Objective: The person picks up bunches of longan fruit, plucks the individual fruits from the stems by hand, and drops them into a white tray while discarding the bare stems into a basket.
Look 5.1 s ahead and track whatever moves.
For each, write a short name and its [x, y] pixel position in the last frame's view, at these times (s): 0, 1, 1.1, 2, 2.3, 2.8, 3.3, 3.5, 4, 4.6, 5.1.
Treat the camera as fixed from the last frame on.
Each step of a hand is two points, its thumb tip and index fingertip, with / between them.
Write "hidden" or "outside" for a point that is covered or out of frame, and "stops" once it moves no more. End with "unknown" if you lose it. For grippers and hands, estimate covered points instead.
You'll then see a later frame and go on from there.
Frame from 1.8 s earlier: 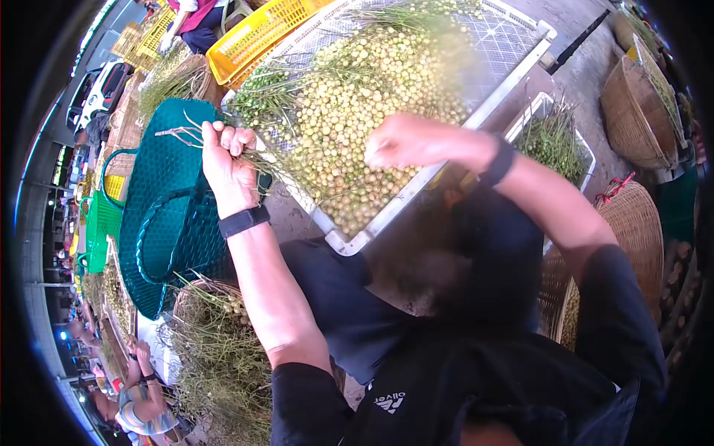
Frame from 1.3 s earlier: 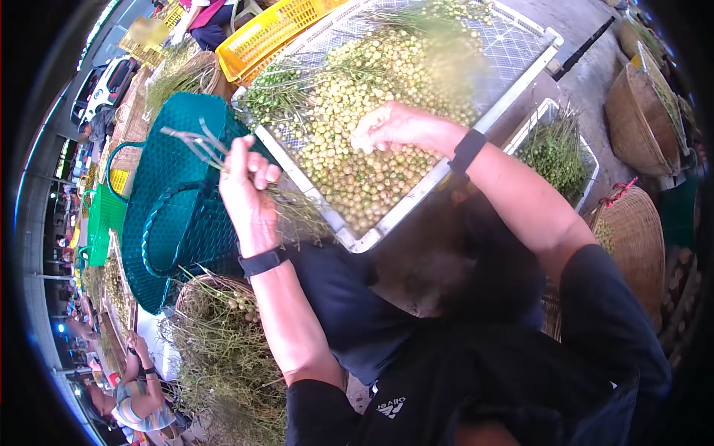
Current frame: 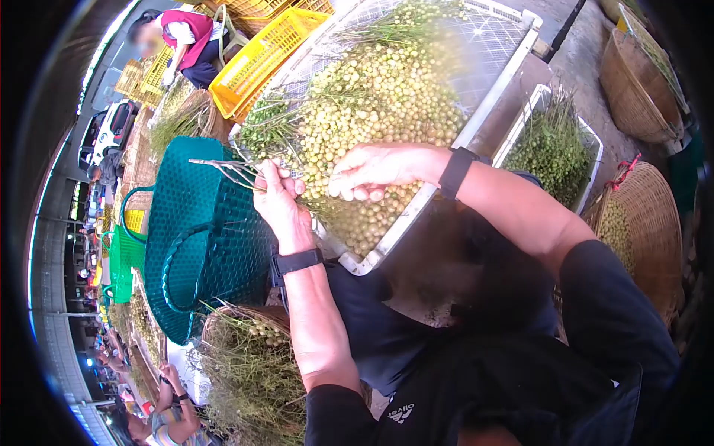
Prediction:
forked woody longan branch: [272, 186] [259, 177] [257, 175] [240, 192] [257, 190] [249, 190] [233, 210] [244, 202] [243, 201] [237, 219] [168, 374]
left hand: [268, 163]/[278, 162] [259, 159]/[269, 162] [259, 158]/[269, 160] [230, 177]/[240, 177] [246, 176]/[257, 175] [242, 178]/[252, 178] [221, 200]/[233, 200] [238, 189]/[248, 190] [242, 186]/[251, 188] [222, 205]/[234, 202] [147, 351]/[153, 347]
right hand: [337, 185]/[338, 193] [335, 160]/[336, 172] [338, 168]/[342, 182] [334, 158]/[325, 169] [328, 184]/[327, 189] [330, 176]/[333, 179] [320, 182]/[312, 188] [324, 199]/[324, 204] [327, 198]/[330, 198] [322, 171]/[316, 182] [343, 150]/[345, 148]

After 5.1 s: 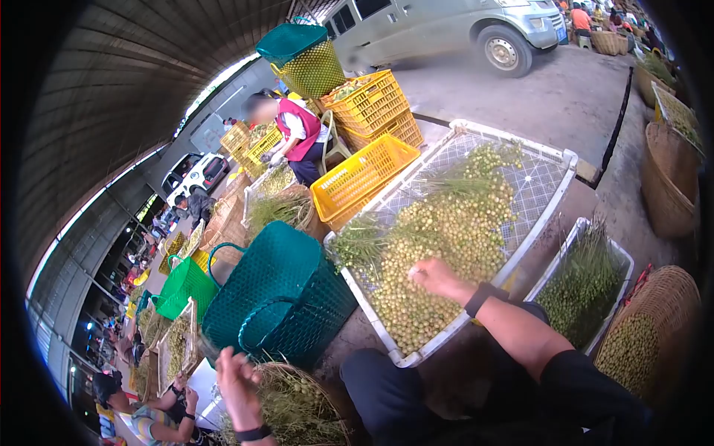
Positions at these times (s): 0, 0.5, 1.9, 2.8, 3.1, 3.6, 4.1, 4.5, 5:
small longan sprig with green stem: [303, 389] [303, 389] [298, 387] [293, 381] [289, 368] [360, 336] [364, 325] [333, 346] [306, 384]
left hand: [226, 352]/[230, 352] [252, 440]/[241, 432] [279, 371]/[276, 374] [280, 369]/[283, 370] [259, 358]/[263, 354] [320, 318]/[325, 312] [328, 321]/[330, 317] [281, 338]/[282, 331] [282, 368]/[276, 369]
right hand: [411, 277]/[412, 275] [413, 286]/[420, 287] [426, 288]/[428, 287] [413, 304]/[417, 304] [379, 326]/[378, 329] [378, 345]/[372, 340] [379, 321]/[381, 314] [386, 309]/[378, 307] [474, 397]/[452, 395]

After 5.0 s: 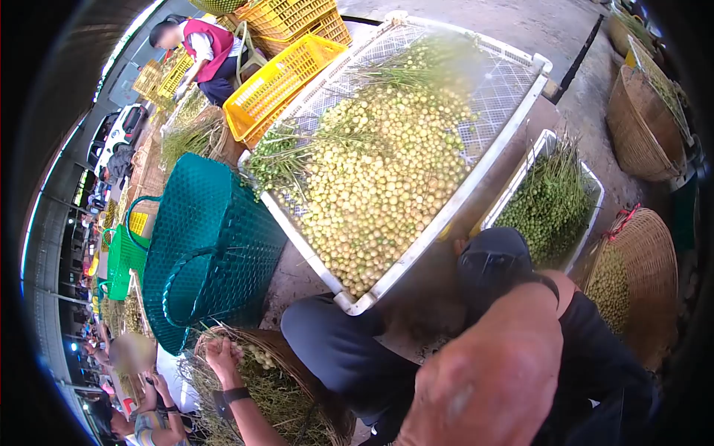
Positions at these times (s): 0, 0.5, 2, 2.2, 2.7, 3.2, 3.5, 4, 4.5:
large branching longan bunch: hidden hidden [345, 203] [345, 203] [339, 200] [327, 201] [318, 196] [311, 195] [320, 194]
left hand: [223, 338]/[219, 340] [214, 312]/[206, 312] [342, 177]/[332, 184] [338, 179]/[318, 185] [337, 189]/[332, 196] [308, 182]/[317, 181] [276, 173]/[289, 176] [267, 170]/[282, 177] [284, 163]/[298, 172]
right hand: outside [525, 11]/[519, 59] [377, 138]/[378, 153] [376, 148]/[378, 160] [370, 173]/[378, 180] [366, 174]/[367, 176] [353, 178]/[352, 185] [349, 176]/[349, 187] [338, 188]/[334, 195]

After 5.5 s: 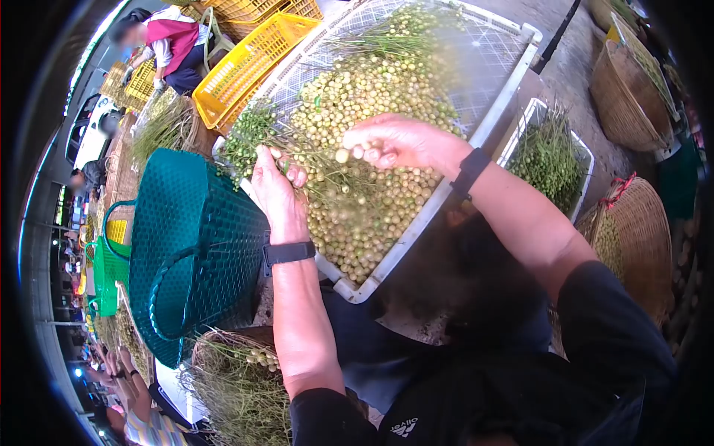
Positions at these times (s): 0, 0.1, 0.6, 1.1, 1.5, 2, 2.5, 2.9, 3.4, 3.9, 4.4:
large branching longan bunch: [308, 174] [304, 174] [307, 171] [308, 171] [307, 172] [294, 183] [299, 178] [300, 180] [302, 181] [292, 190] [291, 179]
left hand: [257, 147]/[274, 155] [251, 149]/[269, 156] [252, 148]/[272, 153] [258, 146]/[276, 149] [257, 141]/[274, 146] [238, 150]/[248, 157] [245, 148]/[252, 159] [246, 145]/[255, 159] [247, 147]/[253, 163] [230, 153]/[236, 171] [234, 152]/[244, 166]
right hand: [351, 140]/[349, 151] [356, 129]/[352, 142] [342, 154]/[340, 163] [344, 121]/[336, 150] [344, 137]/[347, 157] [339, 179]/[336, 180] [342, 177]/[335, 179] [342, 162]/[328, 166] [347, 157]/[349, 173] [342, 159]/[338, 187] [345, 165]/[337, 170]

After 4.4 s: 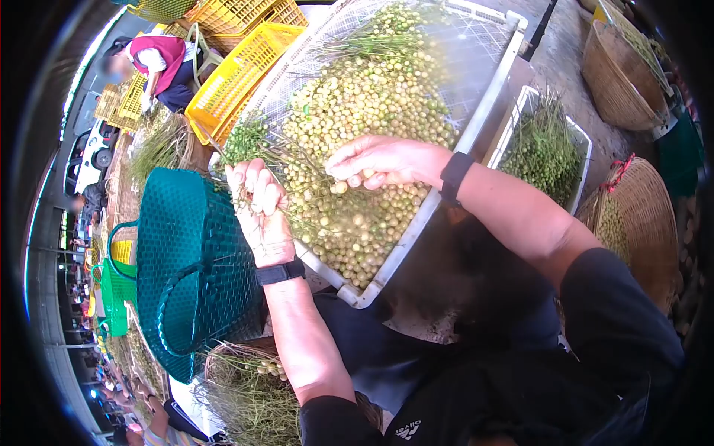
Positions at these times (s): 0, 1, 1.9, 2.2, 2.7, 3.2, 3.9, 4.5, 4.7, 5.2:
large branching longan bunch: [282, 192] [282, 207] [289, 200] [278, 205] [288, 200] [276, 193] [281, 195] [276, 201] [268, 203] [270, 200]
left hand: [225, 169]/[236, 183] [217, 175]/[225, 195] [228, 169]/[236, 187] [220, 174]/[228, 194] [236, 174]/[234, 184] [223, 181]/[224, 189] [229, 181]/[229, 189] [223, 189]/[223, 196] [212, 195]/[213, 202] [216, 194]/[217, 201]
right hand: [336, 173]/[329, 178] [336, 196]/[329, 204] [323, 197]/[316, 197] [328, 169]/[326, 183] [324, 197]/[323, 223] [336, 156]/[336, 167] [333, 178]/[332, 182] [340, 184]/[338, 192] [346, 174]/[345, 184] [335, 180]/[336, 194]

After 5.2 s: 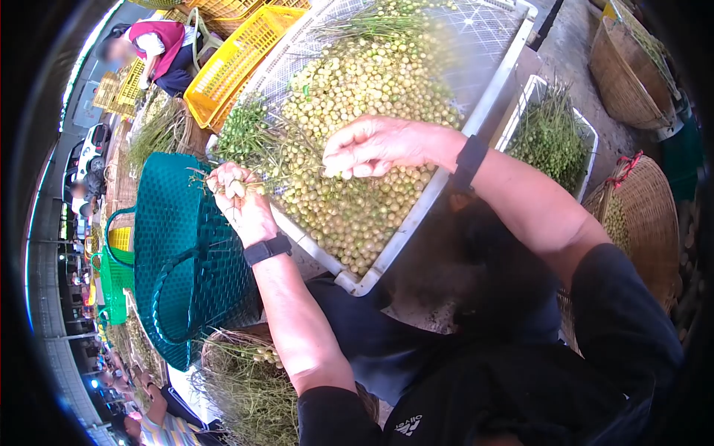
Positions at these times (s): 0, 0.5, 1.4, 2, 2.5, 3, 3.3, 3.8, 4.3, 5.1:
large branching longan bunch: [267, 183] [271, 181] [273, 181] [273, 176] [277, 176] [288, 171] [280, 174] [293, 174] [273, 187] [262, 187]
left hand: [210, 177]/[211, 184] [218, 170]/[217, 178] [219, 167]/[219, 176] [219, 165]/[222, 174] [220, 162]/[223, 167] [232, 148]/[245, 152] [222, 155]/[236, 158] [231, 151]/[249, 151] [208, 183]/[218, 181] [199, 194]/[211, 192]
right hand: [333, 161]/[334, 176] [326, 167]/[327, 181] [328, 156]/[334, 176] [334, 171]/[337, 185] [339, 147]/[332, 161] [327, 186]/[336, 190] [331, 139]/[326, 149] [322, 185]/[319, 179] [346, 182]/[349, 188] [351, 107]/[335, 129]

